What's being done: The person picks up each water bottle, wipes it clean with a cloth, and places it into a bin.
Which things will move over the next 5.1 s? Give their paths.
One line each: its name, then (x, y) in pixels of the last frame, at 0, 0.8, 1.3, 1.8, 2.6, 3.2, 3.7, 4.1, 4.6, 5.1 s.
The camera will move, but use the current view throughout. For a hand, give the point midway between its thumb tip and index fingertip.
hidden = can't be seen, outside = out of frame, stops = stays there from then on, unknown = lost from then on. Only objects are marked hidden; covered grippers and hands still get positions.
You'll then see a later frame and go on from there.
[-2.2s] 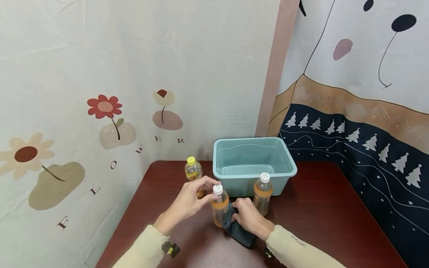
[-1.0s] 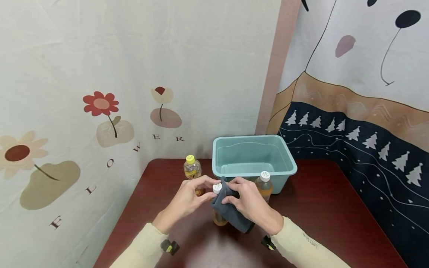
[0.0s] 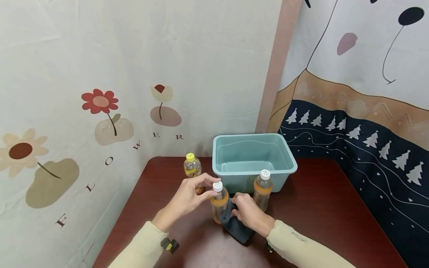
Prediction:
dark gray cloth: (236, 226) (236, 224) (233, 210) (231, 205) (238, 207) (230, 206) (230, 209) (234, 217) (236, 228) (236, 227)
right hand: (224, 210) (223, 207) (220, 195) (216, 191) (226, 195) (218, 193) (217, 196) (221, 203) (224, 213) (223, 210)

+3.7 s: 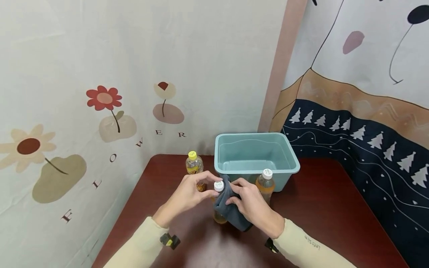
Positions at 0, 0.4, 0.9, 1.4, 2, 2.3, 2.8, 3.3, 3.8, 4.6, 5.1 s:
dark gray cloth: (231, 208) (235, 216) (238, 227) (237, 226) (233, 208) (230, 204) (231, 207) (237, 226) (236, 228) (233, 208) (231, 205)
right hand: (219, 194) (222, 201) (225, 212) (225, 208) (219, 192) (215, 189) (217, 195) (224, 211) (225, 212) (219, 194) (217, 192)

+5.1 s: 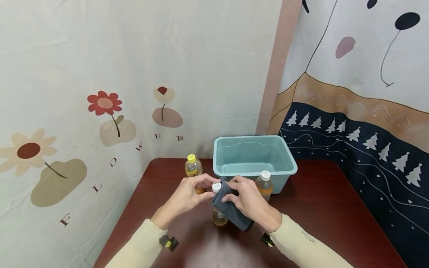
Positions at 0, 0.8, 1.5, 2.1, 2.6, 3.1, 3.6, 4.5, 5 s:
white-capped bottle with orange label: (219, 207) (219, 204) (220, 203) (218, 203) (220, 208) (220, 205) (210, 193) (212, 133) (227, 134)
dark gray cloth: (231, 206) (237, 220) (237, 228) (236, 213) (231, 206) (236, 208) (240, 214) (237, 218) (237, 221)
left hand: (212, 190) (212, 191) (212, 191) (212, 191) (211, 191) (212, 190) (202, 169) (204, 109) (218, 119)
right hand: (216, 194) (221, 205) (223, 214) (219, 197) (217, 193) (224, 197) (228, 202) (225, 207) (224, 210)

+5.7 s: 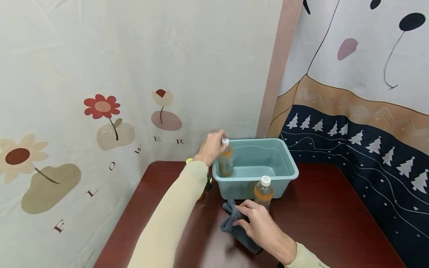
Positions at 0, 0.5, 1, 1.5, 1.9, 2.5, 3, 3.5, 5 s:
white-capped bottle with orange label: (263, 194) (263, 194) (263, 194) (263, 195) (261, 196) (240, 203) (238, 205) (238, 209) (237, 208)
dark gray cloth: (239, 228) (239, 228) (244, 230) (251, 232) (257, 233) (266, 228) (265, 211) (250, 207) (256, 230)
left hand: (221, 142) (220, 142) (239, 156) (263, 183) (261, 184) (239, 188) (234, 190) (234, 191) (234, 194)
right hand: (226, 216) (227, 216) (233, 220) (241, 222) (246, 223) (256, 219) (257, 200) (238, 193) (241, 214)

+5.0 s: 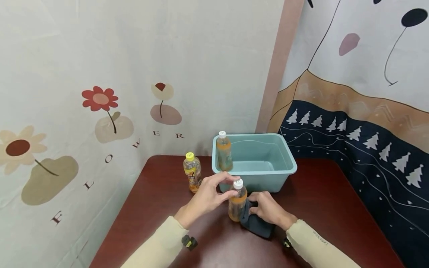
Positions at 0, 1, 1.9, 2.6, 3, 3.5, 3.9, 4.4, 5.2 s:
dark gray cloth: (255, 223) (248, 203) (252, 221) (253, 223) (254, 214) (251, 201) (251, 202) (255, 209) (254, 223)
right hand: (240, 208) (235, 190) (239, 207) (239, 210) (238, 200) (236, 189) (236, 190) (240, 196) (240, 213)

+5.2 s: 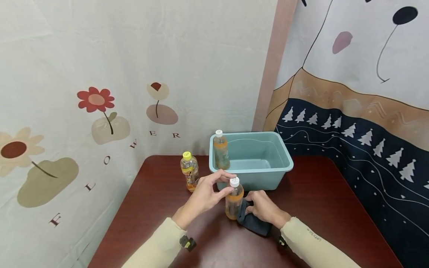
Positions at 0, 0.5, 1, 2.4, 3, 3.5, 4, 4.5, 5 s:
dark gray cloth: (252, 221) (253, 213) (249, 201) (256, 201) (249, 197) (248, 202) (249, 219) (249, 222) (250, 211)
right hand: (238, 211) (237, 198) (234, 189) (243, 189) (235, 185) (232, 191) (235, 207) (236, 210) (235, 196)

